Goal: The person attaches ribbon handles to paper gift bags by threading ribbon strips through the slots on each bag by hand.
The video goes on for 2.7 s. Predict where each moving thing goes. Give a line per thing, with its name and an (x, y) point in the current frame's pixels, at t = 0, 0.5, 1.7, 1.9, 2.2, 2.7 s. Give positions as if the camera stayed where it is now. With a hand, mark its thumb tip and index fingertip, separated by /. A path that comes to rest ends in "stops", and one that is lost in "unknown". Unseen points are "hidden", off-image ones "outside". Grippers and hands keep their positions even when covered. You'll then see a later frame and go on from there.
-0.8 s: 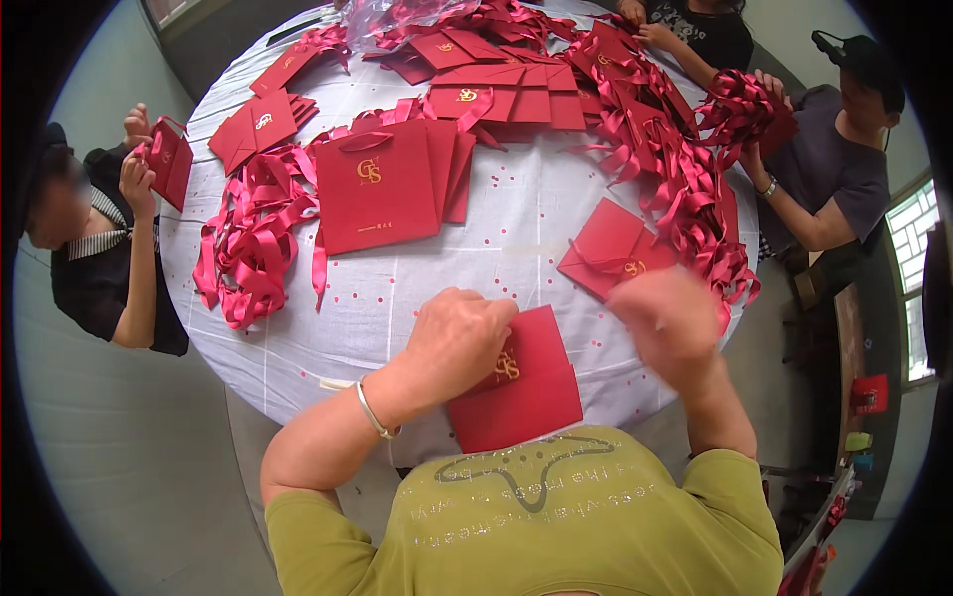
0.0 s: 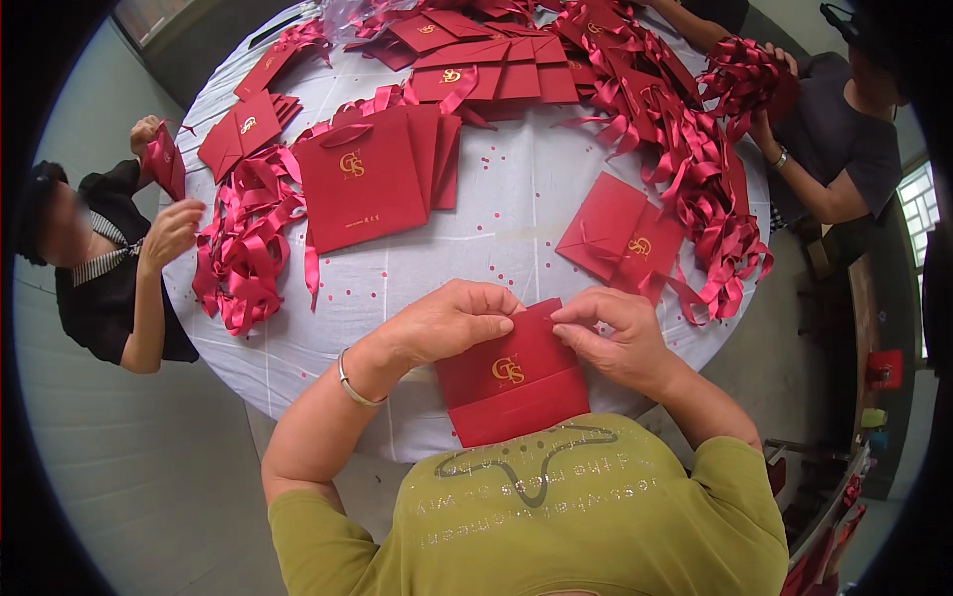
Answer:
red paper gift bag with gold logo: (512, 375) (512, 376) (522, 384) (530, 385) (532, 384) (523, 380)
pink satin ribbon strip: (603, 328) (591, 334) (578, 352) (581, 363) (578, 367) (543, 331)
left hand: (513, 326)/(527, 324) (507, 324)/(523, 325) (526, 335)/(509, 323) (528, 343)/(513, 332) (529, 343)/(513, 336) (519, 336)/(500, 326)
right hand: (560, 332)/(558, 317) (550, 330)/(548, 320) (534, 303)/(527, 296) (530, 327)/(518, 322) (526, 334)/(515, 325) (497, 234)/(497, 226)

